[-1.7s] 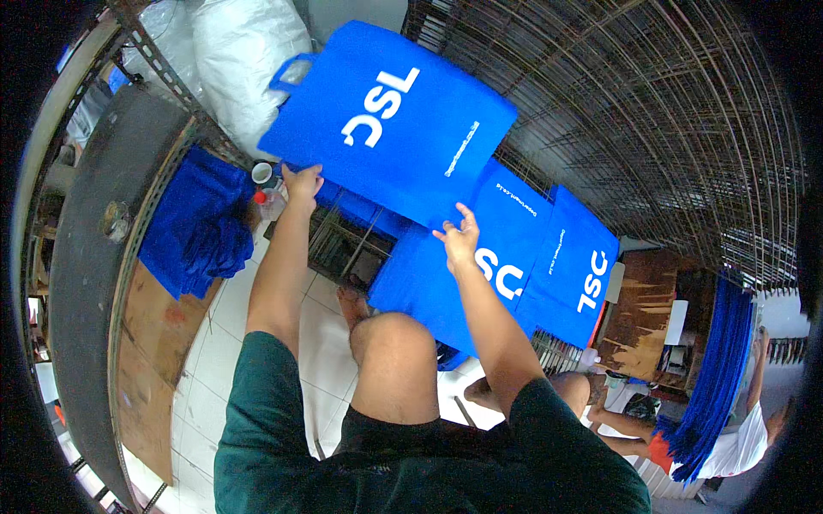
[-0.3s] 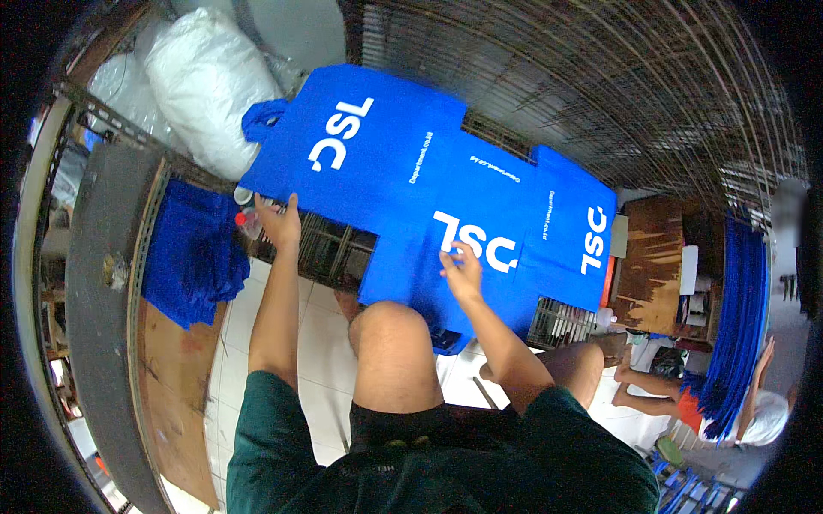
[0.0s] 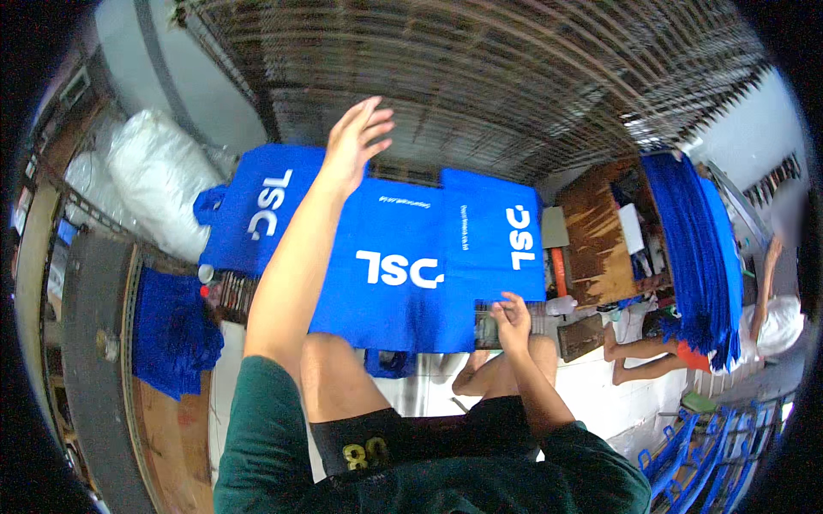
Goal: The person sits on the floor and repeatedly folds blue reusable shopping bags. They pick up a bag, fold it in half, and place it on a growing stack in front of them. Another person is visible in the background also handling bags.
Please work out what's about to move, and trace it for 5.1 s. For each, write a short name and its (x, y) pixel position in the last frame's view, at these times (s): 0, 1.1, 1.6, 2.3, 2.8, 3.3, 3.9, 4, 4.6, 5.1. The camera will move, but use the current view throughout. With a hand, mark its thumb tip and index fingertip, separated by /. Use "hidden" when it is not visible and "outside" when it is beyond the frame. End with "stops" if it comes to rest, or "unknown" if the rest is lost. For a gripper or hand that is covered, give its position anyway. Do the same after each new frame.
wire drying rack tray: (418, 84) (422, 261) (418, 264) (394, 253) stops
blue DSL tote bag: hidden (750, 261) (722, 251) (642, 350) (479, 355) (460, 279) (397, 267) stops
left hand: (370, 107)/(377, 104) (362, 320)/(369, 329) (408, 327)/(393, 325) (682, 340)/(684, 321) (485, 320)/(472, 277) (334, 240)/(342, 178) (318, 298)/(317, 286) (318, 302)/(318, 288) (312, 304)/(310, 288) (313, 305)/(306, 288)
right hand: (495, 306)/(502, 295) (759, 334)/(748, 323) (747, 329)/(746, 320) (621, 367)/(615, 344) (574, 389)/(566, 363) (607, 310)/(598, 281) (462, 330)/(467, 320) (462, 332)/(467, 326) (464, 340)/(474, 331) (468, 340)/(475, 331)

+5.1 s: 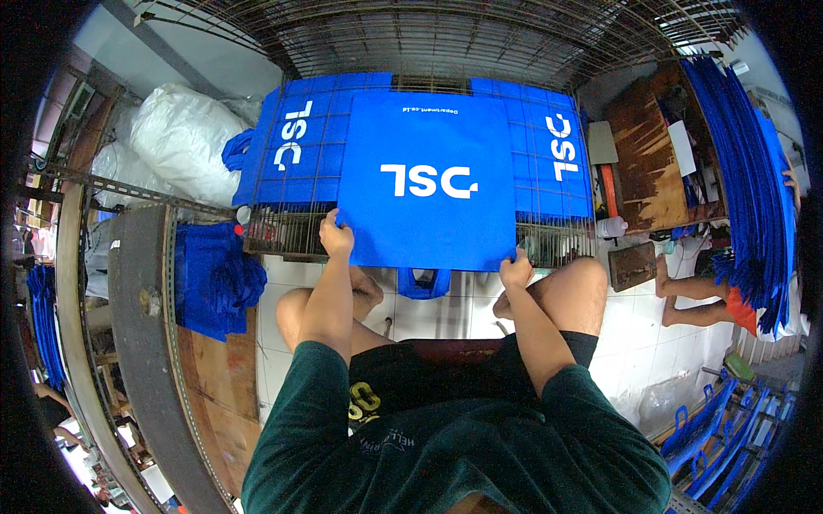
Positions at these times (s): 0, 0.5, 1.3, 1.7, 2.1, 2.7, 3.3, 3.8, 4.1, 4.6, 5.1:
left hand: (342, 227)/(334, 211) (405, 317)/(402, 310) (416, 415)/(417, 396) (427, 420)/(436, 394) (429, 436)/(436, 418) (459, 314)/(447, 302) (489, 323)/(482, 298) (490, 326)/(487, 296) (514, 388)/(530, 372) (479, 427)/(501, 408) (490, 430)/(506, 416)
right hand: (508, 257)/(516, 247) (495, 312)/(494, 302) (522, 432)/(505, 424) (504, 406)/(506, 399) (494, 420)/(493, 410) (566, 351)/(569, 354) (585, 341)/(579, 353) (585, 339)/(577, 352) (583, 335)/(573, 348) (576, 334)/(568, 347) (580, 341)/(572, 353)

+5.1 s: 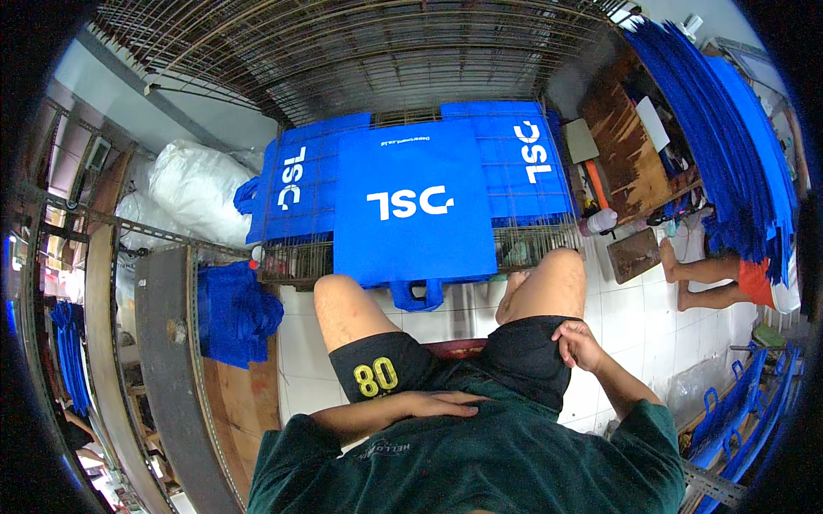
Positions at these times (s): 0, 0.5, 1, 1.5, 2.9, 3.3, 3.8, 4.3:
left hand: (473, 416)/(493, 405) (486, 416)/(509, 405) (488, 357)/(502, 356) (469, 333)/(457, 313) (440, 323)/(435, 309) (445, 361)/(448, 353) (451, 372)/(464, 364) (411, 317)/(421, 321)
right hand: (562, 326)/(556, 339) (571, 327)/(563, 342) (569, 322)/(562, 338) (567, 323)/(559, 338) (539, 301)/(535, 303) (546, 314)/(542, 313) (500, 324)/(499, 316) (740, 188)/(740, 177)

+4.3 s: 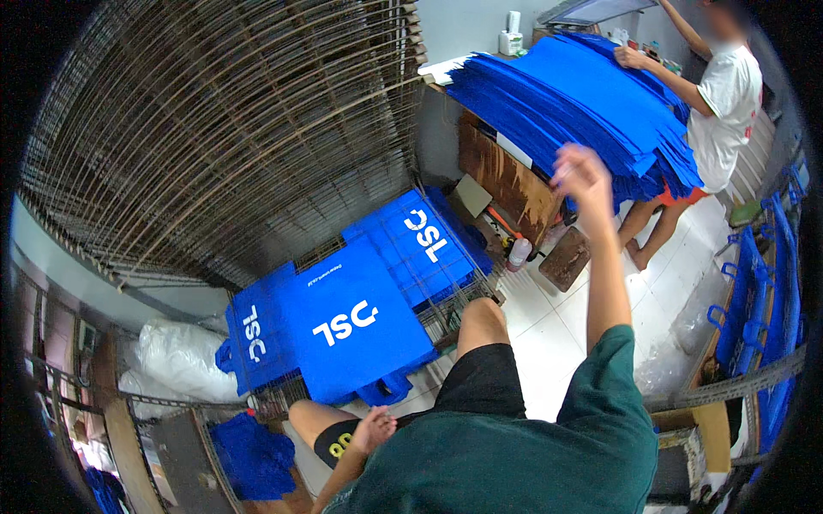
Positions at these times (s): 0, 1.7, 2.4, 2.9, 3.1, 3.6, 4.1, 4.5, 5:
blue DSL tote bag: hidden (608, 81) (575, 109) (438, 315) (394, 364) (381, 282) (400, 230) (411, 239) (407, 239)
left hand: (376, 409)/(387, 409) (384, 401)/(388, 404) (443, 321)/(476, 328) (361, 338)/(420, 333) (364, 393)/(386, 372) (302, 318)/(300, 294) (364, 295)/(356, 282) (378, 297)/(369, 284) (377, 298)/(373, 290)
right hand: (561, 173)/(562, 161) (702, 110)/(702, 110) (684, 70)/(670, 47) (608, 152)/(570, 135) (547, 193)/(508, 180) (472, 181)/(455, 173) (510, 212)/(506, 205) (512, 246)/(514, 238) (504, 239)/(508, 228)

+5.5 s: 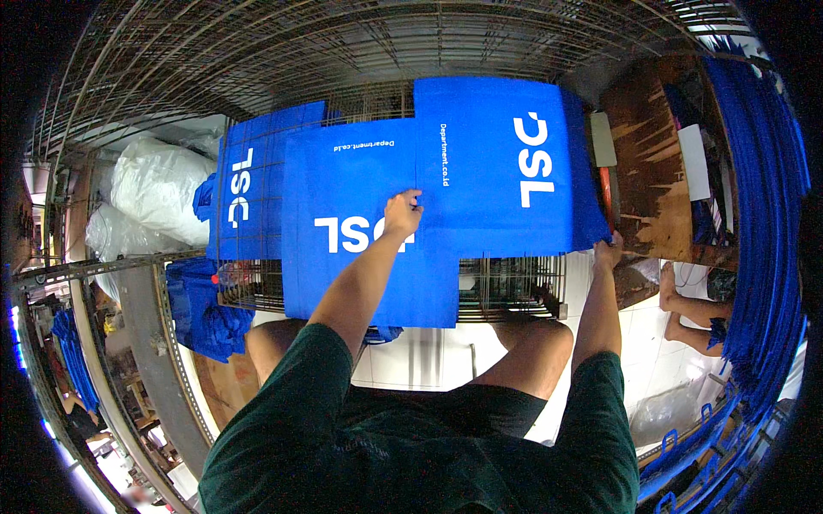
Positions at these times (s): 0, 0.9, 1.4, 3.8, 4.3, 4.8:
left hand: (420, 210)/(419, 194) (372, 334)/(363, 326) (386, 364)/(375, 355) unknown
right hand: (601, 242)/(614, 230) (554, 332)/(561, 322) (544, 327)/(563, 315) (541, 324)/(555, 313) (539, 331)/(556, 317) unknown

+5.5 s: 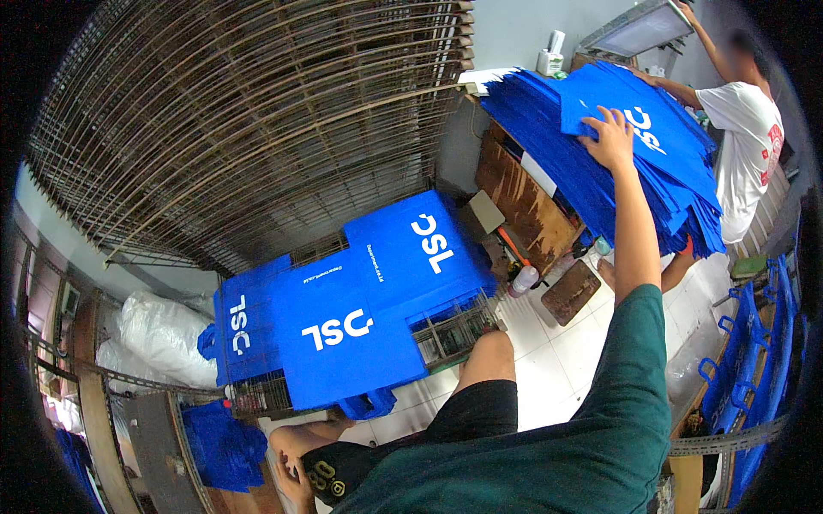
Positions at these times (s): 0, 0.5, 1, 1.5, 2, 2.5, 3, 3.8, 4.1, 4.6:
blue DSL tote bag: (637, 128) (623, 96) (516, 173) (452, 304) (143, 437) (175, 444) (162, 349) (245, 324) (251, 325) (243, 331)
left hand: (298, 460)/(283, 451) (396, 371)/(406, 363) (472, 333)/(549, 351) (311, 330)/(313, 323) (161, 433)/(153, 410) (113, 425)/(110, 422) (114, 330)/(112, 327) (232, 381)/(222, 388) (232, 385)/(224, 387) (229, 385)/(217, 395)
right hand: (586, 137)/(590, 114) (720, 59)/(726, 50) unknown

